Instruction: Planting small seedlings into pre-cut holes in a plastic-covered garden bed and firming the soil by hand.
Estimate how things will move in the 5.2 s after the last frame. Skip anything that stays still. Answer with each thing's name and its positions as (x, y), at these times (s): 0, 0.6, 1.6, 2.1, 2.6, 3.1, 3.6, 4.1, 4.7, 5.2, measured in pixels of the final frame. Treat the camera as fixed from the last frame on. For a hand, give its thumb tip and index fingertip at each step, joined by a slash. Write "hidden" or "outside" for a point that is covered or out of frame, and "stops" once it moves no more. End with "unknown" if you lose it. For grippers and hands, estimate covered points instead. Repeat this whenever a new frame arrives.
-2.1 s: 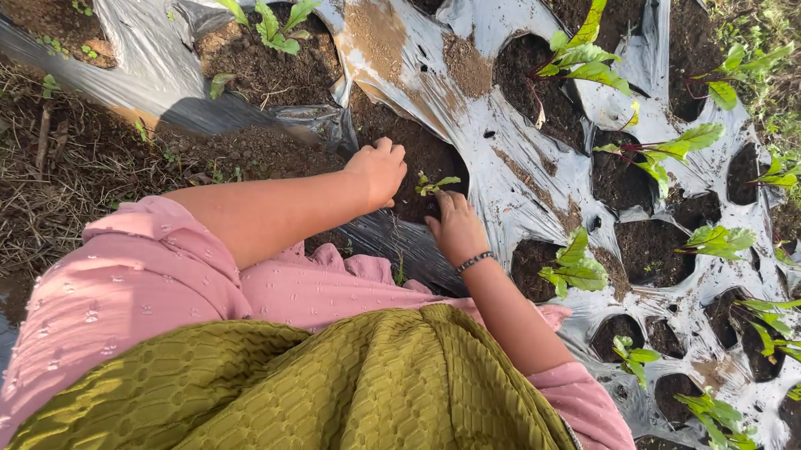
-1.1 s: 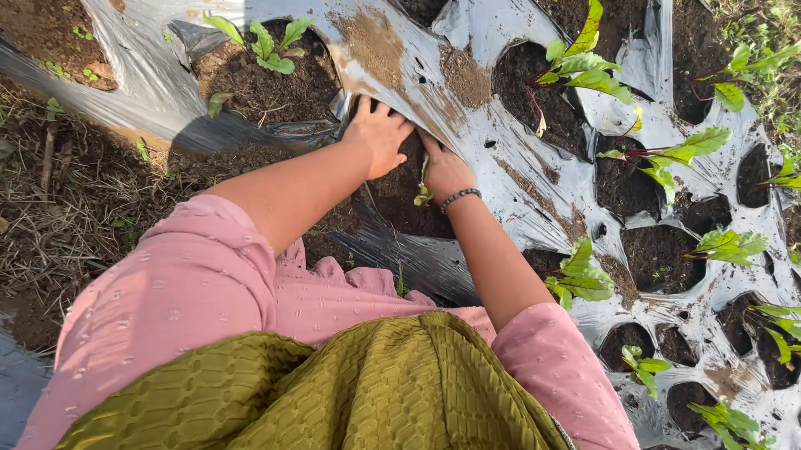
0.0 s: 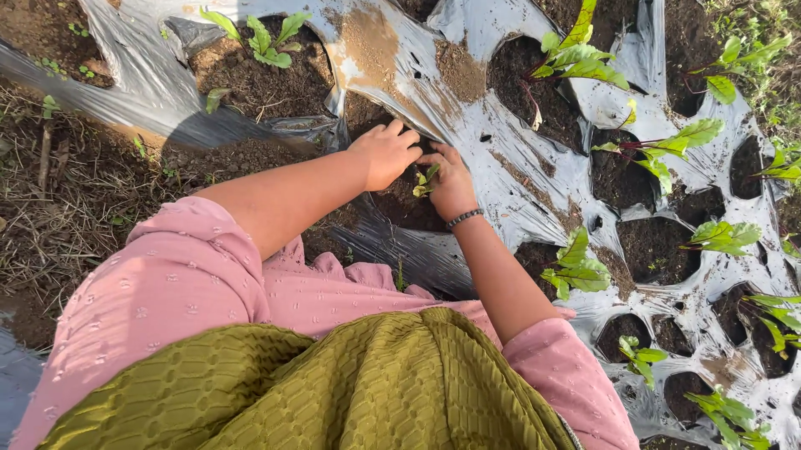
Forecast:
left hand: (397, 161)/(415, 152) (389, 168)/(406, 158) (388, 172)/(399, 164) (385, 172)/(390, 161) (391, 168)/(394, 165) (383, 179)/(395, 177) (369, 132)/(390, 106) (380, 161)/(388, 156) (383, 161)/(388, 157) (387, 163)/(392, 155)
right hand: (433, 173)/(420, 159) (443, 182)/(434, 152) (438, 201)/(437, 190) (443, 193)/(439, 184) (423, 225)/(411, 219) (425, 222)/(422, 216) (400, 131)/(409, 118) (430, 160)/(423, 122) (434, 188)/(437, 188) (448, 201)/(437, 185)

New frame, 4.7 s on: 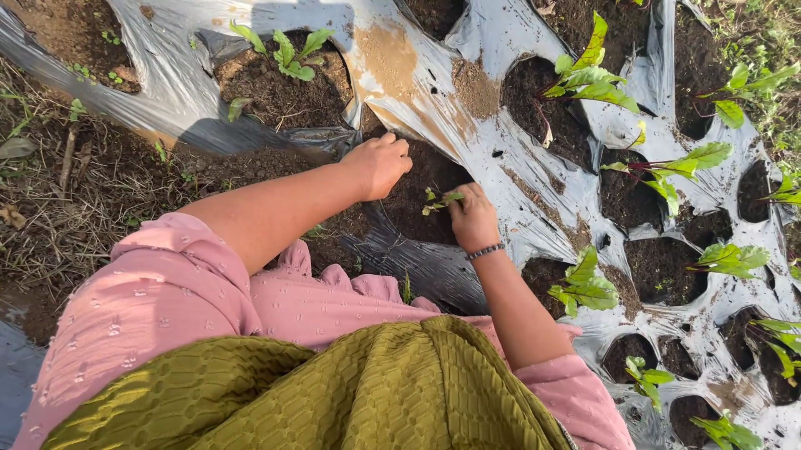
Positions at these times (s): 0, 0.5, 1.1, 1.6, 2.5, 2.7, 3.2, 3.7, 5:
left hand: (398, 171)/(402, 167) (401, 173)/(406, 165) (400, 174)/(408, 163) (397, 160)/(399, 152) (403, 194)/(411, 177) (403, 199)/(412, 177) (391, 169)/(418, 149) (437, 133)/(436, 129) (502, 100)/(512, 87)
right hand: (446, 198)/(448, 199) (459, 212)/(450, 196) (458, 202)/(458, 202) (458, 186)/(455, 160) (446, 242)/(427, 239) (447, 226)/(432, 222) (437, 187)/(416, 163) (506, 149)/(509, 125) (485, 150)/(505, 143)

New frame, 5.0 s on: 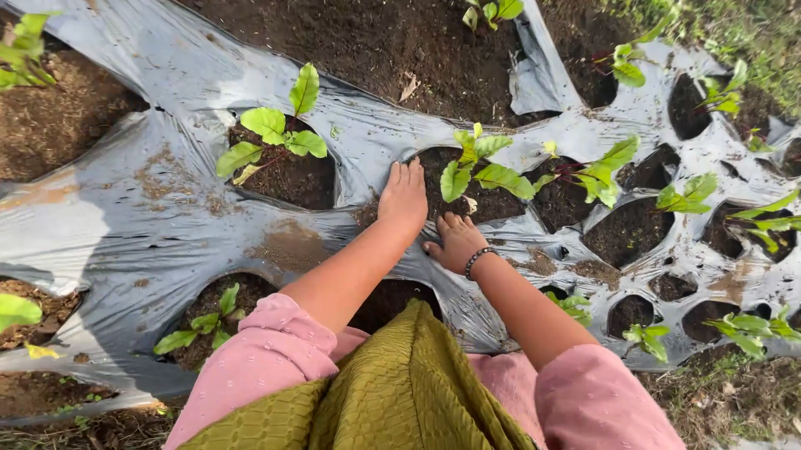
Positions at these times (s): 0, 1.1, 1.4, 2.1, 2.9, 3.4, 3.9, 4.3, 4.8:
left hand: (415, 191)/(418, 168) (405, 184)/(405, 163) (418, 193)/(413, 170) (446, 184)/(440, 172) (441, 164)/(436, 147) (423, 184)/(403, 162) (439, 220)/(440, 191) (432, 182)/(425, 160) (433, 157)/(421, 152)
right hand: (423, 245)/(438, 218) (424, 215)/(427, 204) (468, 201)/(472, 181) (466, 183)/(467, 174) (467, 180)/(470, 165) (461, 193)/(464, 173) (451, 226)/(452, 207) (477, 208)/(482, 192) (472, 169)/(474, 154)

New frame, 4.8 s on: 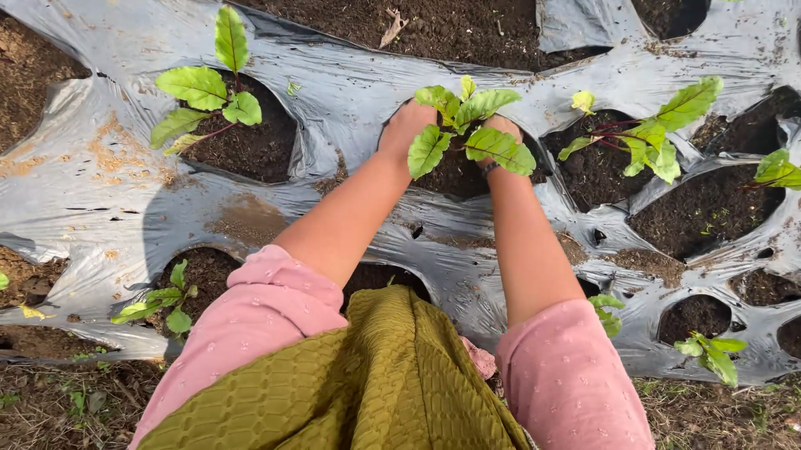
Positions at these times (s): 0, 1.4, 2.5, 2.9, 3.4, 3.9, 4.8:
left hand: (429, 116)/(420, 110) (244, 182)/(246, 175) (227, 92)/(223, 94) (229, 167)/(213, 116) (215, 126)/(197, 80) (224, 124)/(212, 99) (151, 333)/(134, 299)
right hand: (478, 129)/(482, 110) (281, 181)/(260, 174) (299, 109)/(281, 85) (290, 163)/(264, 123) (312, 134)/(308, 113) (287, 136)/(270, 101) (357, 308)/(337, 294)

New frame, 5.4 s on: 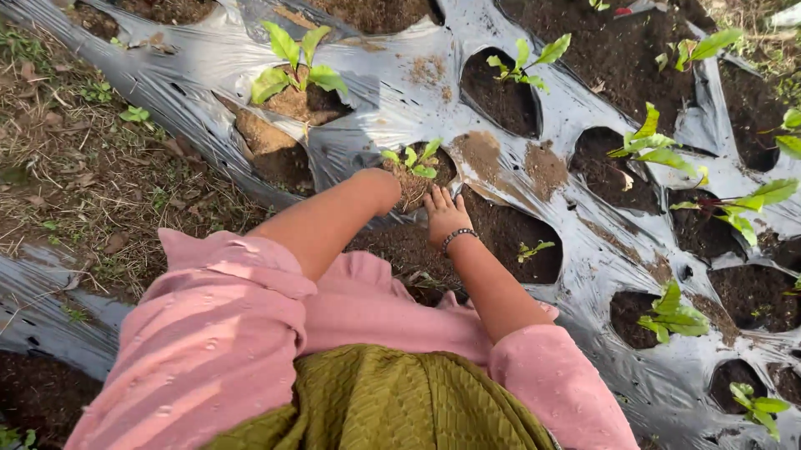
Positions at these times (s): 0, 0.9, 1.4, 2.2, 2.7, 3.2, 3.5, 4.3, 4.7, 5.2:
left hand: (389, 200)/(379, 202) (391, 171)/(404, 152) (386, 165)/(407, 145) (383, 177)/(395, 143) (382, 182)/(398, 153) (380, 170)/(391, 160) stops
right hand: (430, 225)/(426, 196) (416, 223)/(422, 196) (414, 196)/(427, 182) (415, 161)/(416, 162) (426, 171)/(423, 159) (403, 208)/(413, 194) (436, 185)/(438, 180) (405, 206)/(413, 202) (426, 200)/(428, 198) (431, 201)/(430, 193)

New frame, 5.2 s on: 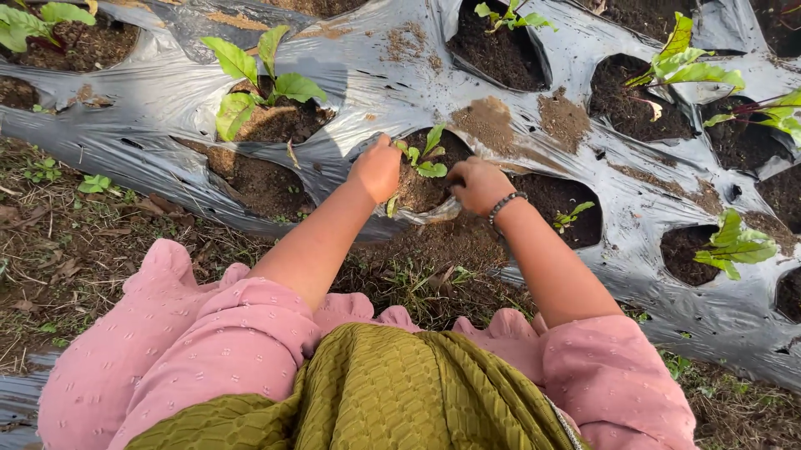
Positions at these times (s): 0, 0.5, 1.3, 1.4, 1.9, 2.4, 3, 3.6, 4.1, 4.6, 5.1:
left hand: (386, 168)/(394, 156) (398, 175)/(396, 138) (401, 182)/(396, 160) (403, 197)/(394, 163) (391, 156)/(388, 143) (391, 182)/(396, 136) (397, 181)/(403, 146) (394, 168)/(401, 140) (393, 168)/(391, 162) (383, 165)/(384, 158) (386, 165)/(383, 158)
right hand: (452, 193)/(448, 183) (431, 153)/(427, 133) (449, 169)/(437, 154) (446, 180)/(436, 161) (446, 166)/(436, 160) (419, 141)/(420, 139) (445, 172)/(437, 158) (451, 167)/(442, 161) (438, 186)/(435, 179) (433, 187)/(427, 186) (441, 193)/(432, 193)

